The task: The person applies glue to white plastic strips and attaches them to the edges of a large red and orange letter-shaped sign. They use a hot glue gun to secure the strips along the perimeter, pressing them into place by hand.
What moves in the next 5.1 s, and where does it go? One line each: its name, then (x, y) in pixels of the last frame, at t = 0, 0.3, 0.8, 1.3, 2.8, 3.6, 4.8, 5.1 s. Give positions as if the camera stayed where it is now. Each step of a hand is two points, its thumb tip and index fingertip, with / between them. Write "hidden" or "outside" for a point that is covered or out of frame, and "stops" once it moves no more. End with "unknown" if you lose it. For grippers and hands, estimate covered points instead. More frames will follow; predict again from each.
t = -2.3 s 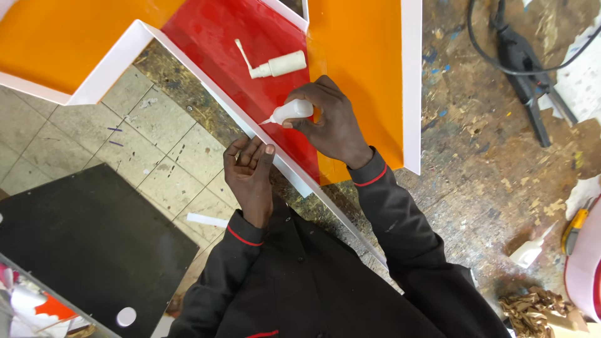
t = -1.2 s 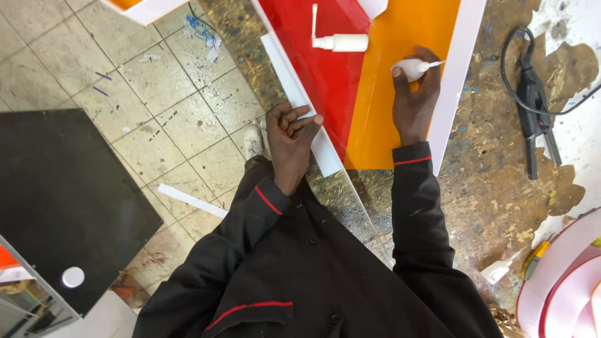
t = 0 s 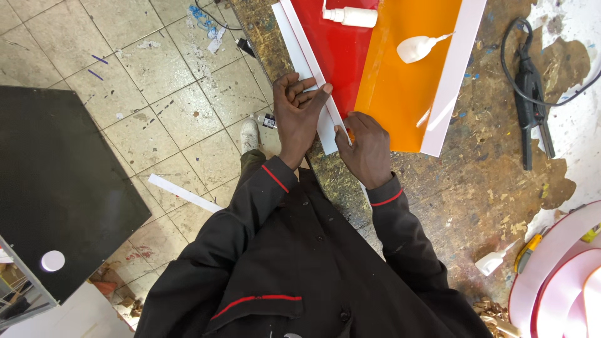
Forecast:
white spray bottle with long nozzle: (354, 17) (354, 17) (354, 17) (342, 16) (365, 55) (389, 49) stops
left hand: (328, 88)/(298, 75) (327, 89)/(298, 76) (326, 87)/(297, 78) (323, 90)/(298, 87) (324, 92)/(300, 94) stops
right hand: (338, 126)/(343, 126) (338, 126)/(344, 127) (346, 123)/(345, 115) (332, 26)/(338, 1) (385, 18)/(355, 55) (349, 46)/(349, 46) (309, 48)/(318, 54) (308, 48)/(318, 54)

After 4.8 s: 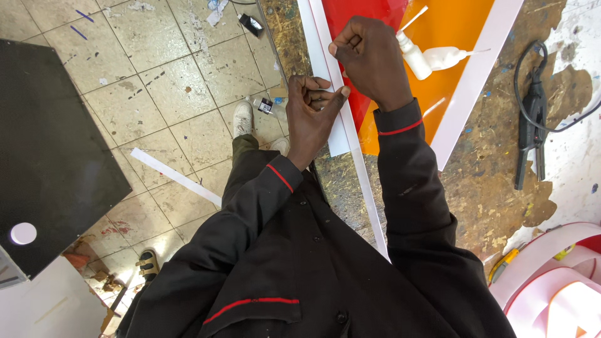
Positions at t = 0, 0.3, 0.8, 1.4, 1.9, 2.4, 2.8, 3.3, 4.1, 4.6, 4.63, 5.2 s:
left hand: (344, 92)/(316, 91) (344, 92)/(318, 90) (343, 91)/(318, 90) (344, 89)/(321, 90) (340, 82)/(326, 83) (338, 19)/(313, 30) (338, 17)/(309, 32) stops
right hand: (332, 43)/(341, 51) (331, 43)/(341, 51) (331, 44)/(341, 51) (331, 44)/(344, 52) (331, 44)/(343, 51) (334, 46)/(352, 53) (332, 46)/(351, 60) (349, 68)/(360, 81) (329, 47)/(350, 58) stops

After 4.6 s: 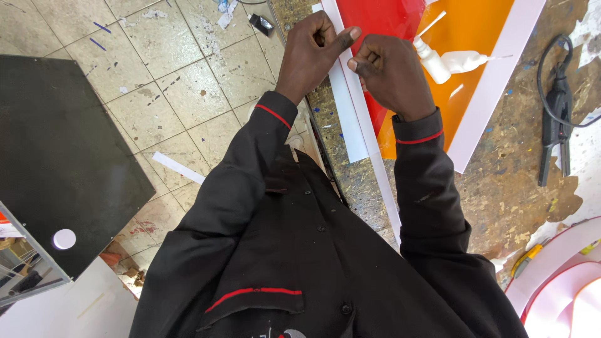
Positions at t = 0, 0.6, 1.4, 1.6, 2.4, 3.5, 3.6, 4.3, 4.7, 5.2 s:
red and orange letter sign: (408, 19) (408, 19) (408, 19) (412, 16) (407, 18) (398, 53) stops
long white plastic edge strip: (362, 115) (363, 113) (363, 120) (363, 120) (363, 120) (354, 131) (358, 134) (358, 145) stops
short flat white plastic strip: (339, 84) (339, 84) (344, 98) (343, 96) (351, 134) (344, 131) stops
left hand: (353, 32)/(326, 46) (355, 36)/(325, 49) (344, 101)/(335, 65) (346, 101)/(336, 60) (354, 160)/(346, 132) (367, 173)/(335, 141) (369, 180)/(336, 149) (367, 180)/(335, 153) stops
right hand: (343, 59)/(367, 70) (345, 56)/(366, 68) (475, 149)/(491, 144) (455, 148)/(466, 140) (443, 157)/(454, 143) (362, 184)/(366, 162) (361, 188)/(363, 166) (358, 196)/(359, 176) (363, 194)/(360, 176) (364, 203)/(362, 179)

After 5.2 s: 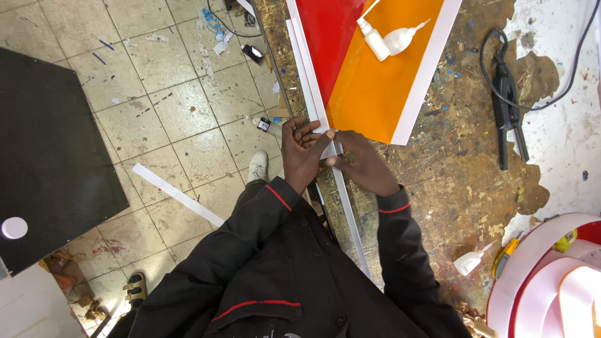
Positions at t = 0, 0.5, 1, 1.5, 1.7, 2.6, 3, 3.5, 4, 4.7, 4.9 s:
translucent white glue bottle: (400, 39) (400, 36) (391, 85) (363, 101) (363, 100) (365, 91) (363, 81) (357, 66) (363, 105) (364, 117) (365, 117)
long white plastic edge strip: (316, 96) (318, 94) (319, 89) (316, 86) (319, 86) (321, 84) (319, 83) (320, 82) (317, 88) stops
left hand: (328, 134)/(303, 117) (326, 136)/(305, 119) (332, 133)/(305, 121) (324, 135)/(301, 119) (325, 135)/(301, 118) (326, 136)/(303, 120) (325, 137)/(302, 120) (326, 138)/(303, 123) (328, 144)/(298, 129) (330, 141)/(301, 124) (330, 141)/(303, 123)
right hand: (326, 158)/(324, 135) (392, 46)/(417, 25) (392, 88)/(398, 76) (353, 103)/(365, 91) (351, 105)/(364, 92) (354, 95)/(363, 85) (351, 85)/(358, 75) (345, 71)/(356, 62) (350, 110)/(364, 99) (356, 120)/(366, 111) (358, 119)/(368, 111)

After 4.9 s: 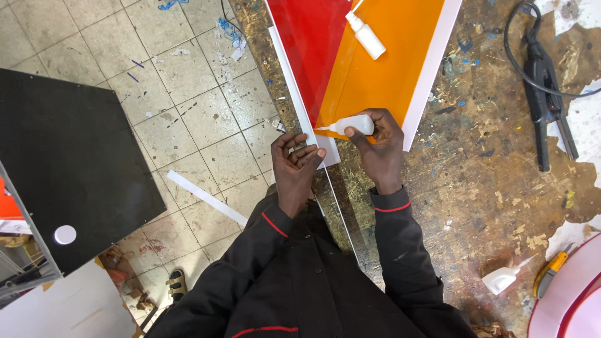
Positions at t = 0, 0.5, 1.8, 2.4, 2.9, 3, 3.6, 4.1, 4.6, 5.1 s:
translucent white glue bottle: (353, 125) (357, 124) (461, 135) (460, 134) (460, 140) stops
white spray bottle with long nozzle: (368, 38) (368, 38) (368, 38) (368, 38) (368, 38) (368, 38) (360, 24) (372, 118) (353, 147) (363, 131)
long white plastic edge strip: (300, 99) (301, 99) (303, 113) (303, 111) (311, 106) (307, 103) (305, 112) (303, 98) stops
left hand: (318, 152)/(292, 134) (319, 151)/(293, 134) (318, 150)/(293, 132) (319, 149)/(295, 130) (328, 146)/(303, 128) (327, 143)/(302, 127) (319, 153)/(300, 137) (319, 147)/(301, 137) stops
right hand: (348, 126)/(359, 117) (355, 125)/(366, 116) (446, 131)/(471, 123) (446, 130)/(475, 120) (492, 141)/(542, 145) (492, 145)/(533, 148) (351, 31)/(362, 16) (395, 100)/(356, 114) (361, 128)/(342, 138) (381, 108)/(352, 131)

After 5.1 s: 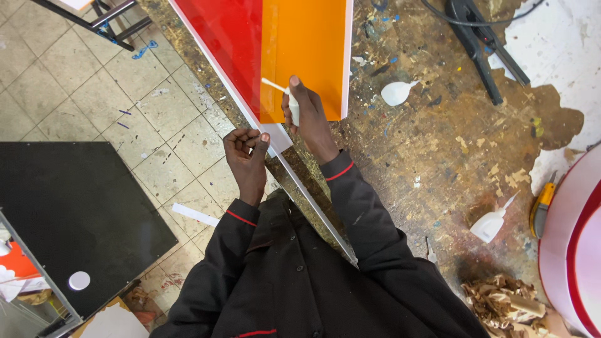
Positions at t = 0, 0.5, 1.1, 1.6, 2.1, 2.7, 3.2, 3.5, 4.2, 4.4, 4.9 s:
white spray bottle with long nozzle: (294, 107) (284, 113) (288, 112) (290, 111) (289, 113) (287, 115) (291, 113) (305, 117) (403, 145) (407, 156) (397, 134)
long white plastic edge strip: (236, 94) (239, 101) (240, 102) (244, 100) (246, 105) (245, 104) (245, 107) (243, 106) (233, 106) (235, 95) (247, 95)
left hand: (265, 134)/(244, 130) (265, 135)/(245, 131) (265, 134)/(247, 130) (266, 137)/(248, 132) (265, 135)/(248, 130) (265, 135)/(248, 131) (264, 136)/(248, 131) (262, 136)/(248, 132) (226, 108)/(227, 109) (230, 89)/(237, 87) (242, 100)/(244, 97)
right hand: (297, 80)/(284, 109) (278, 80)/(275, 117) (286, 81)/(276, 112) (287, 86)/(282, 104) (287, 83)/(277, 112) (284, 86)/(276, 116) (294, 83)/(280, 113) (312, 90)/(293, 113) (399, 149)/(402, 137) (414, 155)/(419, 140) (281, 145)/(285, 138)

